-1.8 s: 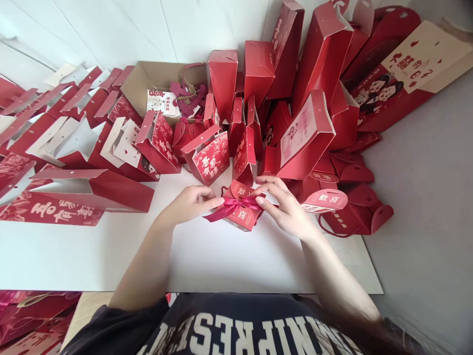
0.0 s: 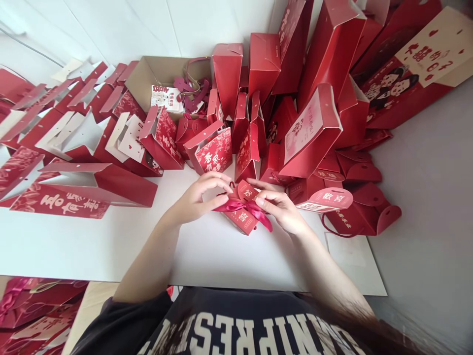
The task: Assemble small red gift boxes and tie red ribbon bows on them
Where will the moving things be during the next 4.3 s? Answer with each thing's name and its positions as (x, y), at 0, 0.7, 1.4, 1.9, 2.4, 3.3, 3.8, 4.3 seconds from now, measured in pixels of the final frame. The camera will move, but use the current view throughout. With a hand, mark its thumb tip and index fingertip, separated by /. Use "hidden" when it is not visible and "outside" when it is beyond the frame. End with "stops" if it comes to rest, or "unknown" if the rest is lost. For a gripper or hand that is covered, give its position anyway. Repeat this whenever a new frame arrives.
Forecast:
small red gift box with ribbon bow: (243, 206) (246, 208) (245, 209) (244, 202) (243, 201) (242, 199) (242, 195) (239, 195)
left hand: (228, 198)/(232, 195) (240, 217)/(236, 210) (239, 202)/(228, 213) (232, 195)/(224, 205) (229, 196)/(224, 204) (231, 192)/(225, 200) (229, 185)/(216, 200) (229, 185)/(215, 196)
right hand: (255, 200)/(256, 210) (255, 202)/(255, 214) (256, 201)/(259, 214) (259, 197)/(262, 210) (259, 196)/(260, 208) (262, 192)/(259, 187) (227, 227)/(216, 217) (243, 226)/(228, 225)

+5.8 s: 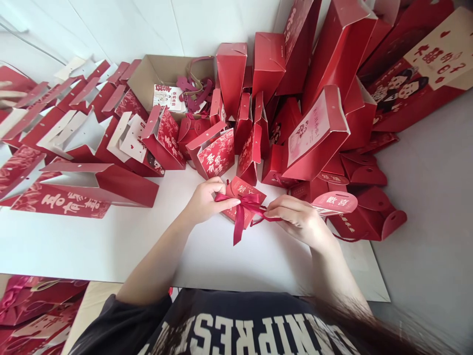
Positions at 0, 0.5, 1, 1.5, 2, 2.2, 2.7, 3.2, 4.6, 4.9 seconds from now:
left hand: (237, 201)/(213, 200) (232, 192)/(213, 202) (232, 191)/(211, 200) (232, 186)/(214, 198) (235, 190)/(215, 201) (236, 191)/(217, 202) (236, 188)/(220, 201) (233, 186)/(223, 199) (233, 189)/(214, 201) (233, 192)/(213, 201)
right hand: (272, 216)/(265, 220) (279, 193)/(265, 217) (256, 211)/(258, 218) (263, 211)/(263, 217) (259, 205)/(255, 204) (260, 201)/(258, 207) (265, 195)/(264, 203) (263, 196)/(267, 213) (258, 201)/(252, 205) (257, 199)/(258, 214)

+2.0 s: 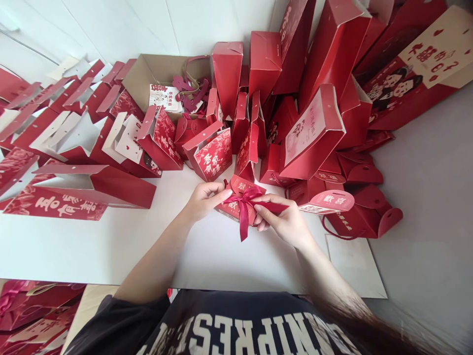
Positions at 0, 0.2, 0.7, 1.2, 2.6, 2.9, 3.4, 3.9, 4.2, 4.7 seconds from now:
left hand: (233, 191)/(213, 202) (234, 191)/(215, 202) (234, 188)/(218, 201) (230, 186)/(221, 199) (231, 189)/(212, 202) (231, 192)/(211, 202) (229, 192)/(212, 201) (234, 199)/(215, 202) (239, 215)/(216, 201) (240, 201)/(233, 196)
right hand: (257, 205)/(253, 204) (258, 201)/(256, 207) (262, 195)/(262, 203) (261, 196)/(265, 213) (256, 201)/(250, 205) (254, 199)/(256, 214) (256, 196)/(262, 212) (256, 197)/(262, 212) (255, 197)/(259, 213) (257, 193)/(258, 210)

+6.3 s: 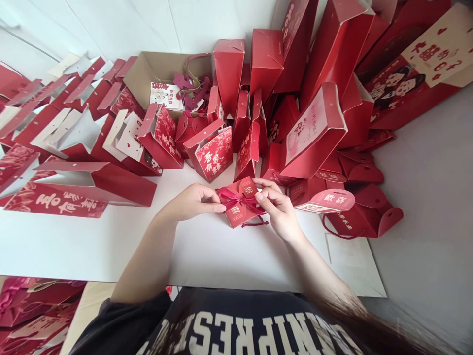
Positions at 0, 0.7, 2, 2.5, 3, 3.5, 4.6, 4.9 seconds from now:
left hand: (227, 209)/(219, 212) (227, 211)/(223, 217) (233, 197)/(234, 197) (233, 196)/(233, 196) (233, 192)/(231, 194) (222, 191)/(225, 186) (227, 202)/(239, 185) (226, 196)/(240, 186)
right hand: (257, 194)/(258, 207) (258, 193)/(262, 209) (264, 219)/(257, 221) (249, 223)/(246, 232) (239, 237)/(240, 243) (221, 244)/(211, 236) (233, 229)/(222, 225) (246, 233)/(236, 234)

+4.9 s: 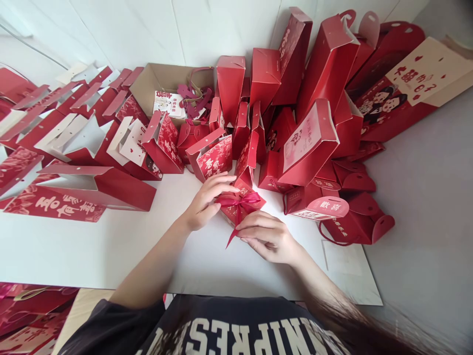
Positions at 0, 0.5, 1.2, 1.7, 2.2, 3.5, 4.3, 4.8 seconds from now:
small red gift box with ribbon bow: (241, 203) (241, 206) (241, 206) (240, 210) (241, 209) (238, 212) (240, 207) (238, 204)
left hand: (226, 202)/(240, 192) (237, 201)/(240, 199) (240, 214)/(241, 193) (239, 213)/(235, 207) (236, 210)/(235, 209) (225, 207)/(226, 208) (222, 194)/(224, 193) (217, 191)/(216, 197)
right hand: (245, 238)/(236, 240) (250, 234)/(243, 237) (264, 205)/(258, 202) (253, 208)/(250, 214) (248, 203)/(251, 213) (251, 205)/(252, 217) (261, 199)/(263, 198) (261, 215)/(264, 228)

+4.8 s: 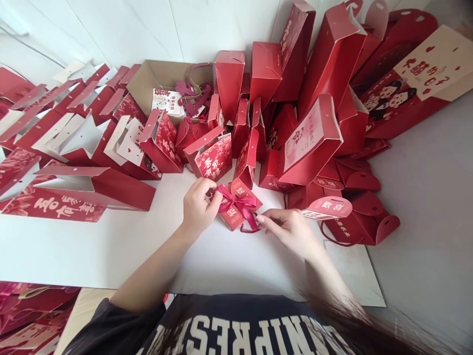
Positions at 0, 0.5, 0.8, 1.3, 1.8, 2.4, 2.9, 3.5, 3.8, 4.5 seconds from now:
left hand: (216, 192)/(215, 197) (216, 193)/(208, 204) (215, 193)/(206, 205) (217, 192)/(208, 204) (216, 192)/(207, 203) (218, 192)/(208, 203) (220, 190)/(211, 203) (223, 203)/(226, 191) (229, 202)/(231, 193) (240, 205)/(241, 206)
right hand: (261, 216)/(264, 228) (254, 213)/(266, 227) (252, 212)/(263, 229) (253, 209)/(265, 227) (247, 220)/(250, 225) (256, 221)/(262, 224) (252, 218)/(258, 225) (257, 215)/(260, 218) (265, 199)/(266, 201) (252, 203)/(258, 213)

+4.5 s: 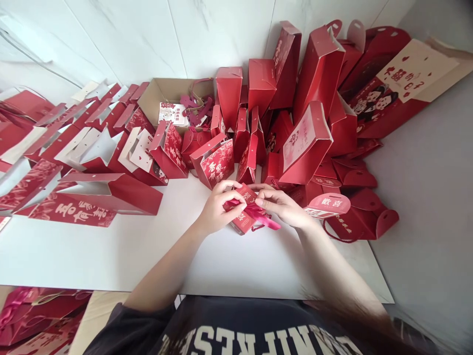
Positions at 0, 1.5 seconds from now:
left hand: (244, 204)/(245, 205) (231, 209)/(233, 207)

